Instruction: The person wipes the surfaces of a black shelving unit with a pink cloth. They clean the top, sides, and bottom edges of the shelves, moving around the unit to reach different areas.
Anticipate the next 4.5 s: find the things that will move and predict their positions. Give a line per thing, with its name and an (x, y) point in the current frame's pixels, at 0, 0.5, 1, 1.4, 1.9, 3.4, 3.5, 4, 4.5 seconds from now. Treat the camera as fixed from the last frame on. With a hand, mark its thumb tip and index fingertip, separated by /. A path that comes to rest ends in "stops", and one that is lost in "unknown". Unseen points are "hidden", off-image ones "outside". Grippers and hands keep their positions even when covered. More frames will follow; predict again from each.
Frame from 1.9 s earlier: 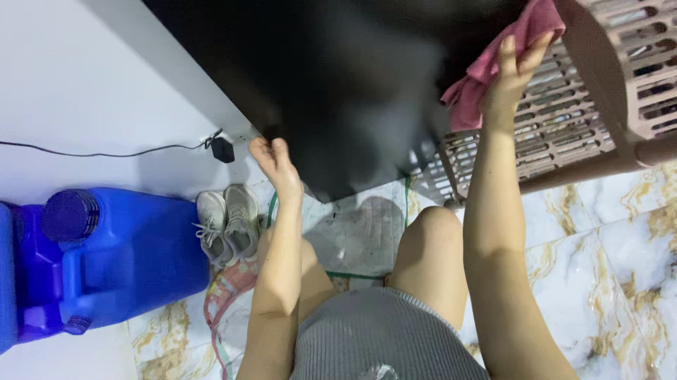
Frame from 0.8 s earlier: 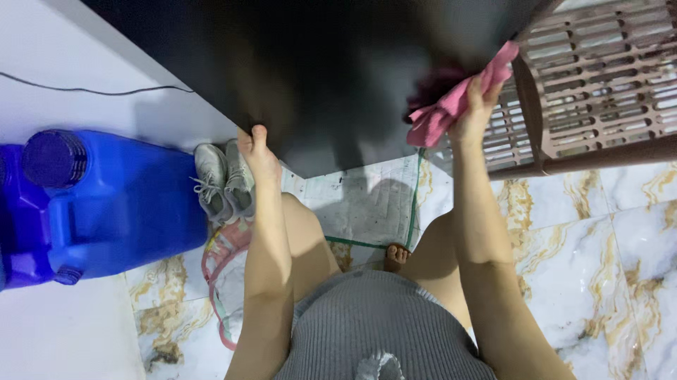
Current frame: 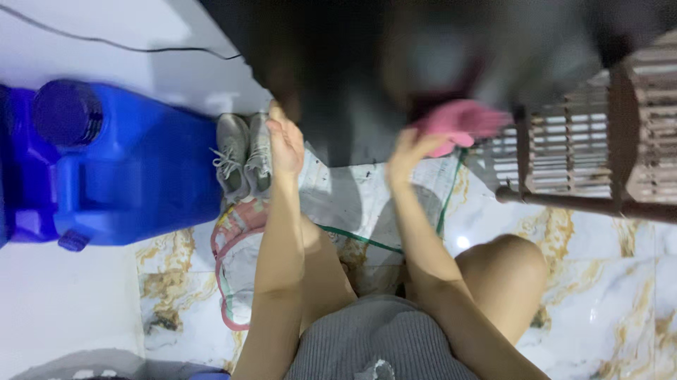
pink cloth: (461, 122) (419, 144) (456, 136) (368, 168) (383, 169) (595, 92) (571, 107) (567, 110) hidden
black shelf panel: (407, 63) (391, 63) (394, 76) (390, 81) (389, 77) (399, 64) (399, 63) (424, 5) hidden
left hand: (267, 125)/(278, 96) (264, 138)/(291, 105) (270, 136)/(291, 105) (277, 137)/(291, 106) (278, 139)/(288, 107) (287, 124)/(284, 111) (281, 126)/(281, 113) (270, 123)/(272, 103) (122, 110)/(146, 113)
right hand: (411, 131)/(433, 125) (389, 160)/(389, 148) (421, 150)/(422, 143) (346, 143)/(347, 138) (416, 138)/(407, 131) (558, 104)/(607, 100) (541, 117)/(584, 109) (597, 96)/(605, 72) unknown

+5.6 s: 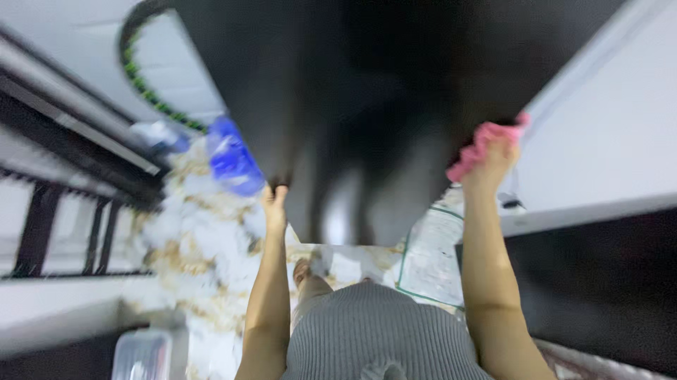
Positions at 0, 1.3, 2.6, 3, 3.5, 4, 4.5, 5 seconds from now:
pink cloth: (487, 142) outside outside outside outside outside outside outside
black shelf panel: (370, 95) outside outside outside outside outside outside outside
left hand: (285, 187)/(283, 181) outside outside outside outside outside outside outside
right hand: (506, 133)/(500, 127) outside outside outside outside outside outside outside

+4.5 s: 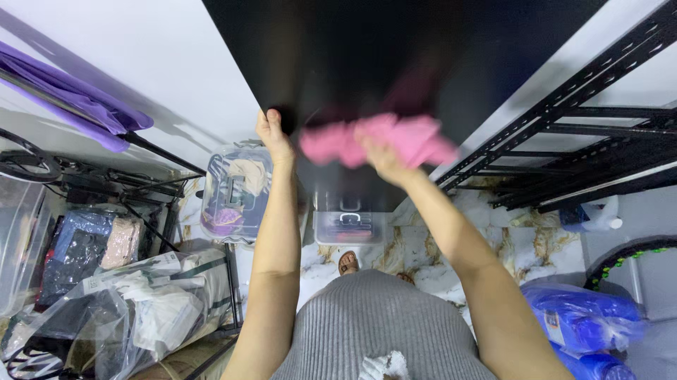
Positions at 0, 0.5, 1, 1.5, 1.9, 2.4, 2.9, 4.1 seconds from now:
pink cloth: (379, 140) (449, 137) (526, 108) (427, 221) (365, 293) outside outside outside
black shelf panel: (376, 84) (377, 94) (399, 91) (404, 190) (326, 335) outside outside outside
left hand: (270, 111)/(278, 113) (267, 119)/(276, 121) (275, 137)/(253, 138) (530, 210)/(463, 220) (428, 292)/(408, 278) outside outside outside
right hand: (387, 143)/(400, 123) (432, 151)/(442, 142) (505, 120)/(508, 114) (436, 206)/(407, 206) (440, 307)/(427, 305) outside outside outside

